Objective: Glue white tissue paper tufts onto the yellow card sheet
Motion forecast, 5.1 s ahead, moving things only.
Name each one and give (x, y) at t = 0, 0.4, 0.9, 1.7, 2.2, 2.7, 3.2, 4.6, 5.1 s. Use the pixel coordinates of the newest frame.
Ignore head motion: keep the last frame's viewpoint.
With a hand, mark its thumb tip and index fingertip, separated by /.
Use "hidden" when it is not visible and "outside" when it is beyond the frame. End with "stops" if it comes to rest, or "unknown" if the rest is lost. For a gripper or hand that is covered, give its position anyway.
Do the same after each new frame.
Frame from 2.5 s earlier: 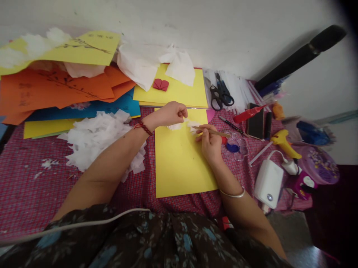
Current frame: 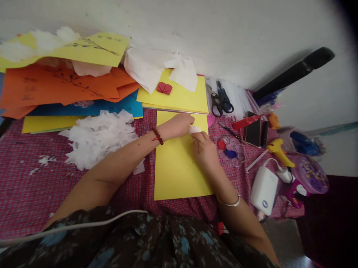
thin wooden stick: (198, 141) (192, 145) (221, 136) (216, 135) (229, 135) (229, 135) (230, 134) (208, 152) (203, 164)
left hand: (186, 125)/(190, 127) (187, 125)/(190, 127) (186, 124)/(191, 126) (185, 134)/(191, 129) (186, 119)/(191, 121) (196, 136)/(199, 134) (184, 110)/(186, 109) (125, 151)/(128, 152) (130, 158)/(136, 160)
right hand: (195, 139)/(189, 138) (192, 144)/(187, 144) (218, 133)/(213, 134) (206, 131)/(200, 135) (221, 130)/(216, 134) (220, 130)/(215, 132) (221, 132)/(217, 131) (198, 153)/(196, 154) (203, 158)/(197, 164)

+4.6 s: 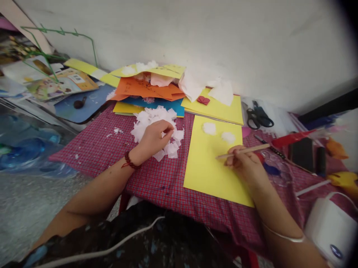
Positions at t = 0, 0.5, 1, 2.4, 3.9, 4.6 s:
thin wooden stick: (244, 151) (244, 164) (261, 158) (256, 147) (252, 149) (253, 168)
left hand: (171, 132)/(172, 134) (176, 134)/(175, 143) (168, 128)/(170, 135) (164, 149)/(180, 149) (157, 119)/(163, 131) (178, 155)/(181, 161)
right hand: (233, 150)/(230, 153) (239, 154)/(230, 163) (259, 144)/(247, 154) (247, 145)/(238, 153) (244, 146)/(239, 151) (250, 182)/(244, 175)

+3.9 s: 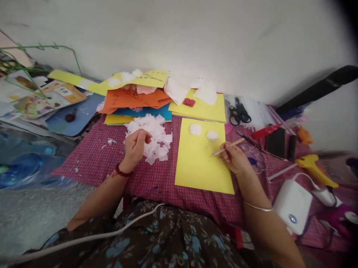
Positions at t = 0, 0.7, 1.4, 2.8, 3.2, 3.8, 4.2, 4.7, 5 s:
thin wooden stick: (228, 147) (229, 163) (228, 162) (227, 180) stops
yellow hot glue gun with glue stick: (310, 164) (310, 164) (310, 164) hidden hidden (210, 167) (217, 165) (217, 161) (222, 158)
left hand: (144, 131)/(152, 140) (166, 160)/(170, 164) (179, 176)/(177, 175) (181, 173)/(177, 174) (180, 178)/(176, 178) stops
right hand: (224, 144)/(221, 148) (229, 174)/(225, 168) (227, 174)/(222, 167) unknown

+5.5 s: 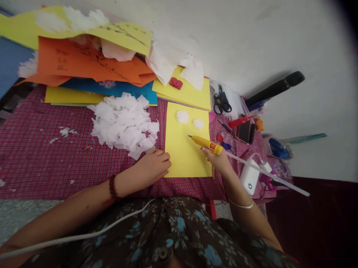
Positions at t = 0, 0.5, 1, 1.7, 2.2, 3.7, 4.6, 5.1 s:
yellow hot glue gun with glue stick: (207, 144) (212, 140) (217, 137) (208, 138) (206, 137) (201, 139) (205, 144) (201, 148)
left hand: (167, 171)/(166, 170) (167, 170)/(166, 169) (168, 168)/(166, 169) (168, 167)/(166, 168) (167, 167)/(166, 167) (246, 159)/(241, 159) (234, 168)/(229, 165) (233, 171)/(231, 169)
right hand: (201, 147)/(204, 149) (205, 142)/(208, 146) (216, 142)/(210, 147) (203, 141)/(204, 145) (200, 139)/(203, 143) (228, 143)/(213, 142) (222, 153)/(213, 151) (221, 158)/(213, 151)

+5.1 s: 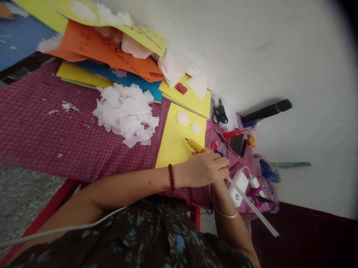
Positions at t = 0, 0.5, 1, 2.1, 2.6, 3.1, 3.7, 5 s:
yellow hot glue gun with glue stick: (196, 147) (194, 146) (200, 149) (200, 146) (201, 146) (202, 146) stops
left hand: (224, 172)/(222, 171) (221, 170)/(218, 170) (178, 168)/(174, 164) (173, 161)/(170, 162) stops
right hand: (214, 157)/(207, 152) (212, 157)/(204, 154) (196, 151)/(199, 155) (193, 150)/(197, 151) (194, 151)/(196, 152) (194, 150)/(196, 149) stops

